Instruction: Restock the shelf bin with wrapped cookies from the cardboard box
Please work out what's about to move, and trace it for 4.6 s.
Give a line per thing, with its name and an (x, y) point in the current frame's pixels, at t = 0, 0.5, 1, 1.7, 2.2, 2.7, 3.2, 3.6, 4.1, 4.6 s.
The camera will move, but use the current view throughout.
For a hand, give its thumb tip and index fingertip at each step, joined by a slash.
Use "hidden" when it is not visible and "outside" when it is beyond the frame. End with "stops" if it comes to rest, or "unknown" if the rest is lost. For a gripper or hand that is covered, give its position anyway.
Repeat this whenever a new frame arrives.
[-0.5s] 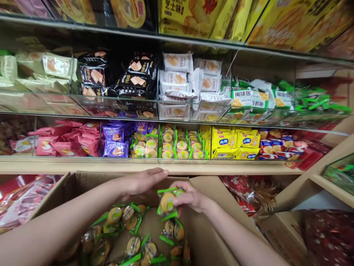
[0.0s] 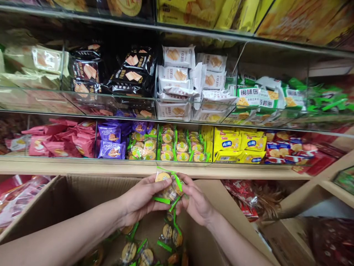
round cookie in green-edged wrapper: (163, 180) (160, 175) (160, 180) (158, 175) (156, 178) (162, 180) (167, 190) (167, 191) (158, 180) (164, 185)
pair of cookies in green-edged wrappers: (173, 190) (184, 180) (181, 200) (178, 191) (179, 196) (185, 181) (185, 186) (185, 187) (185, 179) (183, 187)
left hand: (173, 178)/(174, 180) (175, 175)/(173, 174) (174, 177)/(174, 173) (175, 180)/(169, 175) (170, 187)/(169, 179) (182, 182)/(173, 177) (187, 191)/(173, 183) (187, 195)/(174, 182) (175, 180)/(165, 173) (181, 187)/(172, 177)
right hand: (181, 185)/(175, 175) (179, 189)/(184, 171) (180, 185)/(174, 177) (181, 187)/(179, 176) (181, 189)/(178, 182) (197, 171)/(195, 173) (195, 177)/(185, 177) (194, 177)/(187, 180) (192, 179)/(193, 166) (186, 192)/(188, 178)

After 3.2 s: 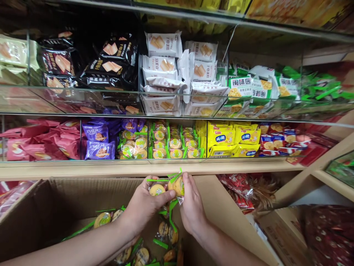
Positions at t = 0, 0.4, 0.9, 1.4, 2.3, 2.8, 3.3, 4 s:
round cookie in green-edged wrapper: (157, 191) (157, 192) (147, 181) (153, 186) (154, 183) (157, 184) (157, 186) (147, 170)
pair of cookies in green-edged wrappers: (177, 185) (177, 187) (177, 178) (174, 187) (181, 132) hidden hidden hidden
left hand: (177, 191)/(164, 182) (178, 195)/(165, 182) (165, 180)/(156, 173) (171, 188)/(162, 177) (172, 176)/(164, 169) (171, 180)/(167, 175) (170, 185)/(167, 179) (150, 159)/(151, 152)
right hand: (187, 176)/(177, 175) (185, 175)/(179, 179) (183, 177)/(185, 164) (178, 192)/(179, 177) (178, 135)/(184, 126) (173, 122)/(174, 115) (170, 120)/(171, 113) (154, 175)/(155, 168)

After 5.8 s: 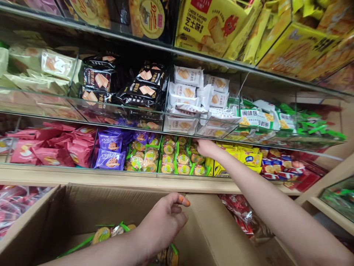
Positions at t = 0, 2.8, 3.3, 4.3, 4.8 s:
round cookie in green-edged wrapper: hidden (183, 221) (189, 199) (182, 185) (192, 169)
round cookie in green-edged wrapper: hidden (172, 204) (176, 189) (174, 202) (177, 203)
round cookie in green-edged wrapper: hidden hidden (174, 193) (169, 220) (171, 222)
right hand: (197, 148)/(192, 143) (181, 220)/(165, 209) (188, 184)/(182, 182) (191, 177)/(184, 175) (194, 171)/(194, 163)

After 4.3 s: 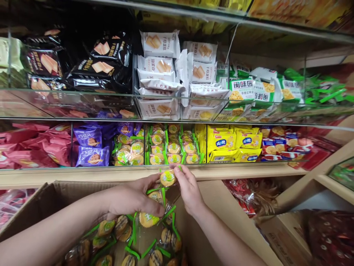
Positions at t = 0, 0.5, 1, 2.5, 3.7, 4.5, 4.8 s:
round cookie in green-edged wrapper: (168, 178) (176, 161) (180, 134) hidden hidden hidden hidden
round cookie in green-edged wrapper: (156, 198) (158, 199) (158, 209) (179, 180) (158, 143) hidden hidden
round cookie in green-edged wrapper: (148, 217) (150, 220) (149, 236) (158, 212) (155, 212) (149, 194) (152, 192)
left hand: (166, 211)/(168, 176) (166, 213)/(165, 171) (163, 238)/(166, 176) (170, 219)/(171, 175) (163, 226)/(165, 176) (160, 191)/(154, 166) (158, 177)/(155, 168)
right hand: (177, 168)/(171, 167) (178, 162)/(180, 154) (176, 133)/(179, 125) (183, 179)/(178, 175) (155, 146)/(154, 146) (159, 148)/(156, 151) (157, 187)/(157, 181)

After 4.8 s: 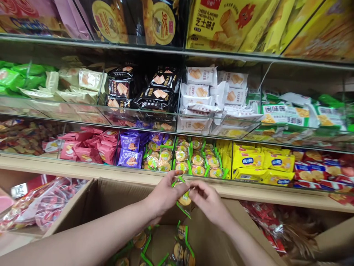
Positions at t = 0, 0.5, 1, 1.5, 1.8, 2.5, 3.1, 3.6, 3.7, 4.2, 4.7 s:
round cookie in green-edged wrapper: (184, 196) (198, 197) (196, 199) (196, 198) (198, 196) (202, 191) (201, 192) (199, 190) (200, 190) (207, 187) hidden
round cookie in green-edged wrapper: hidden hidden hidden hidden hidden (187, 208) (190, 211) (189, 208) (188, 207) (187, 216) (202, 235)
left hand: (191, 182)/(184, 175) (202, 203)/(196, 199) (198, 198)/(195, 196) (197, 194)/(196, 196) (199, 195)/(196, 198) (195, 179)/(202, 196) (207, 198)/(209, 196) (204, 193)/(203, 194) (204, 194)/(202, 191) (203, 205)/(200, 205) (212, 250)/(217, 243)
right hand: (189, 192)/(187, 187) (204, 197)/(203, 193) (200, 200)/(196, 194) (200, 201)/(195, 194) (201, 198)/(196, 194) (205, 198)/(208, 186) (209, 201)/(208, 184) (214, 203)/(206, 192) (217, 198)/(216, 183) (213, 188)/(217, 175) (215, 143)/(211, 141)

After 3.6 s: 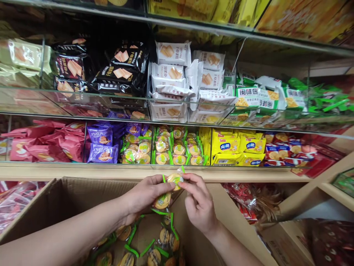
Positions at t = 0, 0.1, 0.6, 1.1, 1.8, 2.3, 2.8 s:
round cookie in green-edged wrapper: (175, 181) (176, 180) (184, 176) hidden hidden hidden hidden
round cookie in green-edged wrapper: (163, 200) (162, 199) (163, 207) (177, 224) (171, 200) (168, 185) (176, 186)
left hand: (178, 183)/(179, 184) (178, 184)/(178, 181) (179, 195)/(177, 195) (185, 237)/(191, 229) (175, 252)/(186, 240) (173, 189)/(175, 171) (175, 176)/(179, 171)
right hand: (190, 192)/(181, 182) (192, 186)/(191, 172) (189, 177)/(193, 164) (194, 133)/(191, 130) (187, 117)/(190, 111) (187, 143)/(183, 140) (180, 189)/(180, 186)

